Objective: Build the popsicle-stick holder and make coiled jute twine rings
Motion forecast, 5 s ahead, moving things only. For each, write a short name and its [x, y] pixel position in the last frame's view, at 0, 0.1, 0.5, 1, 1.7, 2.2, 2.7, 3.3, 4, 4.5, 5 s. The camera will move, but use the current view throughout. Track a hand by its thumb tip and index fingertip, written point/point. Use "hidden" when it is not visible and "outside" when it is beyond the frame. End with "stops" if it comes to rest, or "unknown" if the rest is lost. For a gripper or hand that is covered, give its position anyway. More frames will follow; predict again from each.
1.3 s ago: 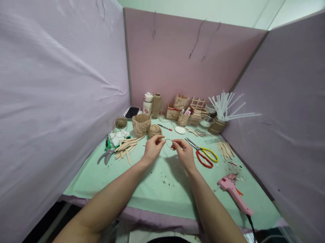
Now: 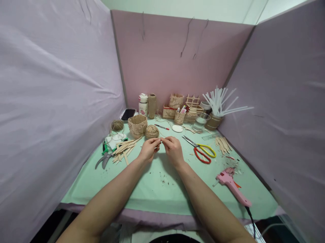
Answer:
popsicle-stick holder with twine decoration: [138, 126] [138, 126] [138, 126] [138, 126] [138, 126] [138, 126] [138, 126] [138, 126] [137, 125] [147, 126] [160, 126]
short piece of jute twine: [161, 139] [162, 139] [163, 141] [163, 142] [163, 141] [164, 141] [163, 141] [167, 140] [160, 147] [153, 152] [156, 143]
right hand: [163, 141]/[159, 139] [164, 141]/[161, 138] [165, 141]/[163, 142] [165, 141]/[163, 141] [164, 142]/[162, 142] [166, 142]/[165, 143] [165, 142]/[165, 144] [170, 137]/[169, 140] [164, 147]/[162, 148] [155, 155]/[156, 158] [176, 139]/[180, 139]

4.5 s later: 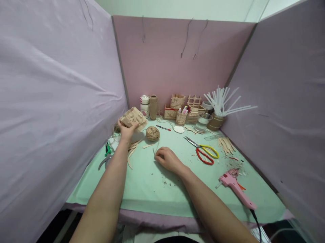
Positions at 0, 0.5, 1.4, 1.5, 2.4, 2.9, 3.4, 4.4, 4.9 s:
popsicle-stick holder with twine decoration: [149, 127] [161, 127] [203, 108] [183, 123] [171, 129] [168, 127] stops
large light jute twine ball: [152, 134] [152, 134] [152, 134] [152, 134] [152, 134] [152, 134] [145, 131] [149, 132] [149, 132]
short piece of jute twine: [155, 153] [158, 144] [158, 144] [158, 144] [158, 144] [158, 144] [158, 144] [167, 142] [167, 144]
right hand: [157, 156]/[158, 159] [177, 140]/[181, 140] [203, 112]/[219, 98] [185, 124]/[195, 108] [173, 135]/[177, 118] [170, 133]/[172, 118] unknown

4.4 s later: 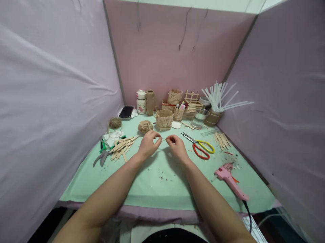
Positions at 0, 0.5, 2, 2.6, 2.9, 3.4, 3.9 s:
short piece of jute twine: [164, 138] [164, 140] [163, 141] [157, 137] stops
left hand: [160, 137]/[160, 137] [164, 139]/[164, 140] [162, 141]/[161, 141] [156, 138]/[154, 138] [159, 138]/[156, 139] [159, 137]/[156, 138] [158, 141]/[159, 144]
right hand: [167, 139]/[167, 140] [166, 140]/[166, 142] [165, 139]/[165, 140] [160, 136]/[160, 137] [163, 138]/[160, 139] [161, 138]/[157, 136] [160, 138]/[157, 137]

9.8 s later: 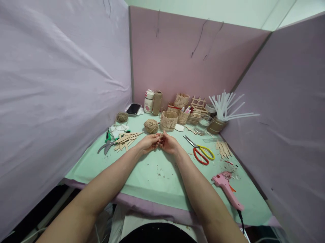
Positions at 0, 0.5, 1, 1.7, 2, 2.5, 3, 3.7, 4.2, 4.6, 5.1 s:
left hand: [162, 137]/[160, 139] [161, 139]/[160, 139] [162, 136]/[161, 140] [163, 139]/[161, 141] [158, 131]/[156, 136] [160, 133]/[158, 138] stops

